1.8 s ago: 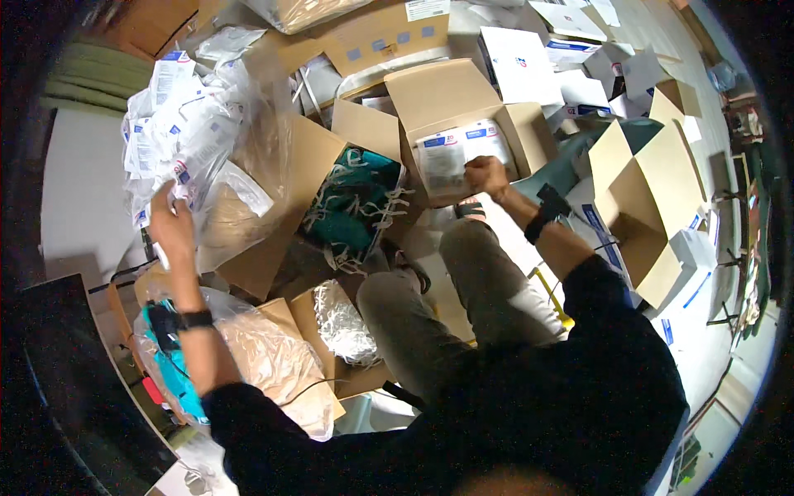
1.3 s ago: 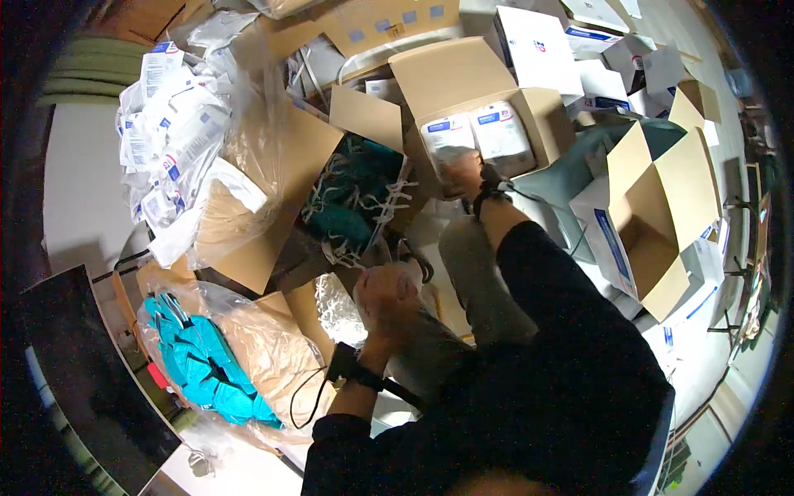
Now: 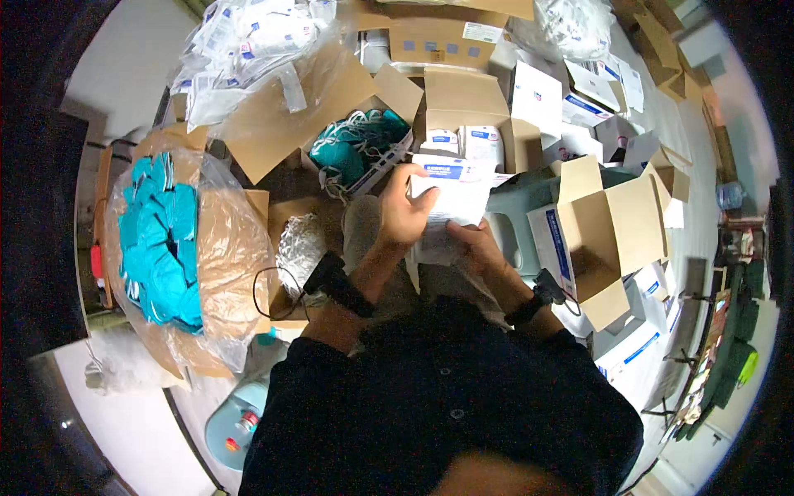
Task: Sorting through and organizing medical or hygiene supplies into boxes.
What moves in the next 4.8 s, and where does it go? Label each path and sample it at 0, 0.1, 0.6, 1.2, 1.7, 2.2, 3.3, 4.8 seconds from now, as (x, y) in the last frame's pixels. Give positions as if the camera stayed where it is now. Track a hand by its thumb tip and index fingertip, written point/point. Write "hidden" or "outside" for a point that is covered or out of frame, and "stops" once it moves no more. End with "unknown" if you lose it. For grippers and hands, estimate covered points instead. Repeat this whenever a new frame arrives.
stack of white mask packets: (449, 198) (451, 209) (428, 260) (438, 272) (430, 284) (422, 285) (438, 281) (413, 280)
left hand: (436, 192)/(424, 172) (433, 196)/(415, 176) (437, 244)/(429, 227) (457, 272)/(459, 265) (425, 272)/(417, 274) (421, 268)/(414, 264) (442, 314)/(449, 308) (369, 251)/(373, 248)
right hand: (450, 222)/(447, 212) (447, 228)/(445, 221) (443, 236)/(446, 235) (458, 215)/(459, 223) (452, 244)/(453, 238) (437, 255)/(439, 252) (441, 219)/(443, 224) (472, 246)/(450, 231)

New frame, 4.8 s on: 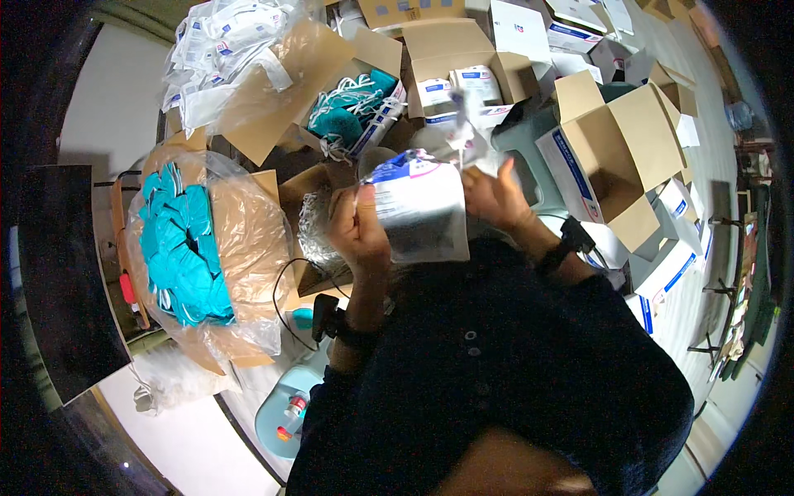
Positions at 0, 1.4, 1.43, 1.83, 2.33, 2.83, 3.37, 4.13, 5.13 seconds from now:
stack of white mask packets: (419, 211) (432, 192) (435, 191) (444, 182) (441, 183) (439, 190) (441, 190) (443, 185) (471, 161)
bunch of teal face masks: hidden (372, 185) (364, 181) (313, 257) (390, 255) (391, 257) (395, 262) (329, 267) (373, 193)
left hand: (366, 187)/(371, 185) (368, 195)/(362, 179) (355, 194)/(349, 177) (304, 196)/(311, 191) (407, 181)/(400, 172) (402, 186)/(401, 180) (411, 197)/(407, 184) (326, 201)/(333, 195) (347, 166)/(347, 155)
right hand: (480, 176)/(453, 163) (482, 189)/(479, 184) (484, 186)/(483, 182) (489, 186)/(488, 182) (489, 185)/(487, 181) (485, 190)/(481, 187) (483, 193)/(479, 189) (491, 186)/(488, 183) (518, 170)/(515, 167)

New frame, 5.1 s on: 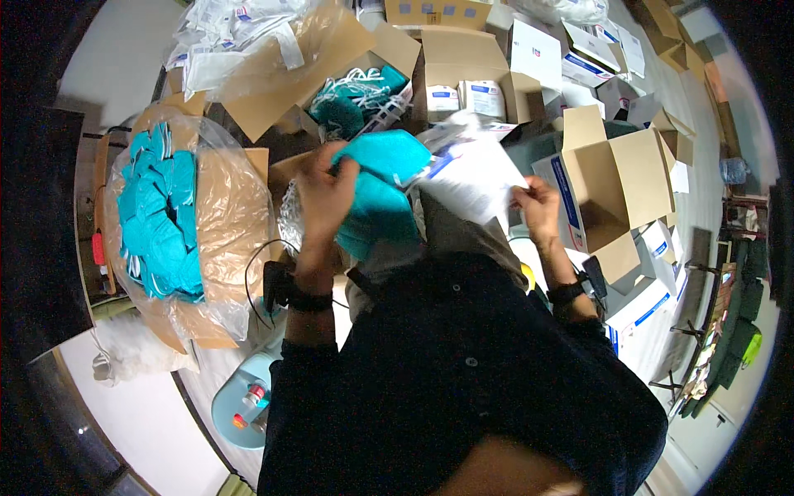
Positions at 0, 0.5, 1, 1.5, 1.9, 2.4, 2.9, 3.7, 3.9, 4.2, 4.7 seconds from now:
stack of white mask packets: (471, 174) (508, 161) (476, 125) (339, 88) outside (253, 6) (253, 6) (253, 6) (253, 6) (253, 6) hidden
bunch of teal face masks: (378, 188) (364, 98) (370, 82) stops
stack of white mask packets: hidden (484, 93) (484, 93) (484, 93) (484, 93) (478, 96) (477, 105) (488, 82) (469, 101) (434, 171) (421, 218)
left hand: (351, 156)/(352, 144) (336, 97)/(345, 98) (317, 104)/(330, 102) (336, 97)/(325, 89) (262, 12)/(265, 20) (384, 155)/(379, 150) (379, 151)/(375, 146) (389, 148)/(381, 136) (459, 126)/(438, 103) (447, 170)/(445, 146) (426, 206)/(428, 162)
right hand: (516, 191)/(513, 187) (523, 196)/(518, 189) (489, 159)/(483, 153) (432, 142)/(428, 144) (464, 155)/(458, 157) (470, 113)/(491, 109) (480, 130)/(483, 130) (495, 94)/(492, 93) (476, 123)/(473, 120) (439, 218)/(438, 182) (458, 190)/(460, 178)

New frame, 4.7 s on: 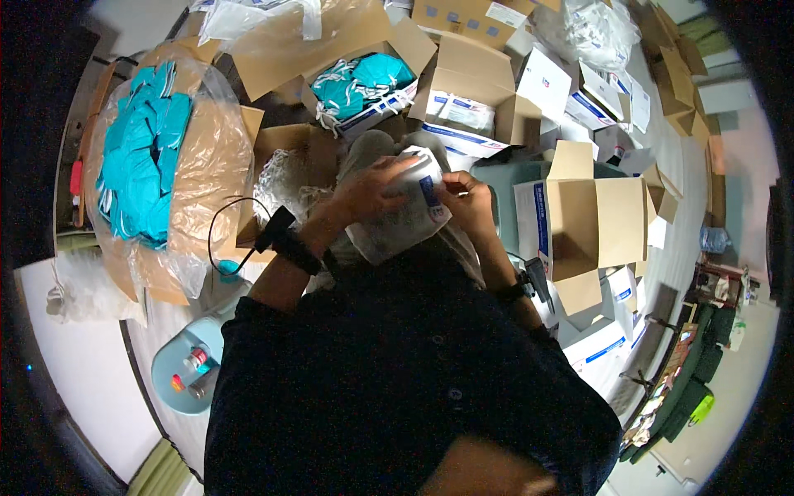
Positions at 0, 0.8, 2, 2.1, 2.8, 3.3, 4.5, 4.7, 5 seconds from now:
stack of white mask packets: (397, 208) (399, 220) (396, 213) (396, 213) (396, 221) (414, 211) (422, 233) (424, 237) (423, 245)
left hand: (403, 199)/(416, 157) (428, 184)/(421, 179) (403, 187)/(391, 185) (403, 187)/(392, 184) (418, 191)/(409, 192) (416, 210)/(415, 211) (429, 198)/(422, 194) stops
right hand: (438, 191)/(443, 180) (433, 175)/(435, 179) (432, 187)/(437, 180) (432, 186)/(437, 180) (423, 189)/(425, 189) (435, 171)/(440, 179) (435, 189)/(450, 188) (434, 192)/(440, 189) (428, 184)/(430, 190)

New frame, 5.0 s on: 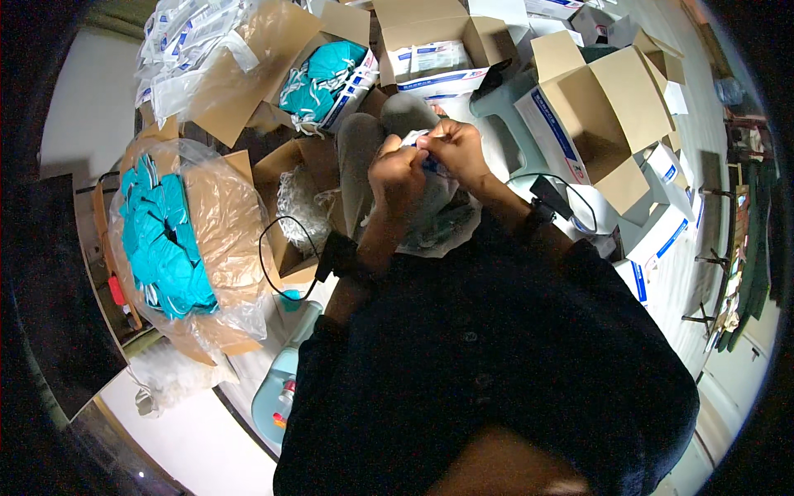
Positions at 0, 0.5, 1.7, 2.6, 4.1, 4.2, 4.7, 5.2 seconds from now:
stack of white mask packets: (434, 205) (443, 210) (426, 200) (438, 204) (454, 222) (453, 220) (460, 170) (425, 111)
left hand: (425, 154)/(420, 158) (426, 193)/(429, 192) (400, 148)/(390, 155) (411, 158)/(400, 163) (441, 265)/(455, 199) (435, 264)/(461, 202) (430, 198)/(437, 173) (378, 102)/(370, 90)
right hand: (421, 142)/(426, 146) (435, 135)/(437, 134) (399, 141)/(402, 141) (437, 109)/(434, 103) (446, 130)/(448, 129) (450, 130)/(452, 130) (458, 126)/(456, 130) (517, 92)/(468, 100)

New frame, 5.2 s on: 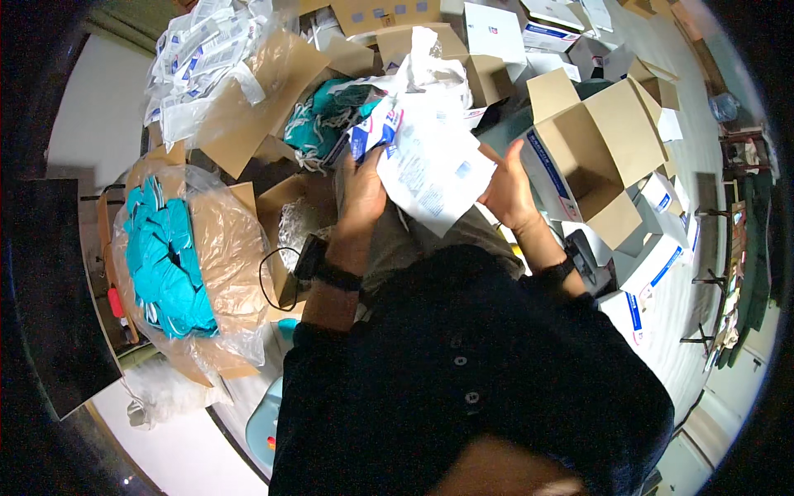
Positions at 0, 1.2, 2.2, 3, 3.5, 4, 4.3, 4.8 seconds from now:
stack of white mask packets: (424, 155) (357, 127) (308, 121) (324, 119) (309, 132) stops
left hand: (380, 145)/(372, 131) (319, 128)/(339, 110) (298, 120)/(268, 126) (327, 136)/(288, 116) (314, 139)/(293, 127) (314, 137)/(291, 129) (311, 144)/(288, 134) (301, 144)/(300, 136)
right hand: (513, 138)/(466, 143) (410, 110)/(410, 81) (338, 98)/(327, 92) (358, 100)/(349, 93) (332, 109)/(328, 111) (334, 113)/(330, 105) (324, 118)/(320, 111) (321, 117)/(293, 92)

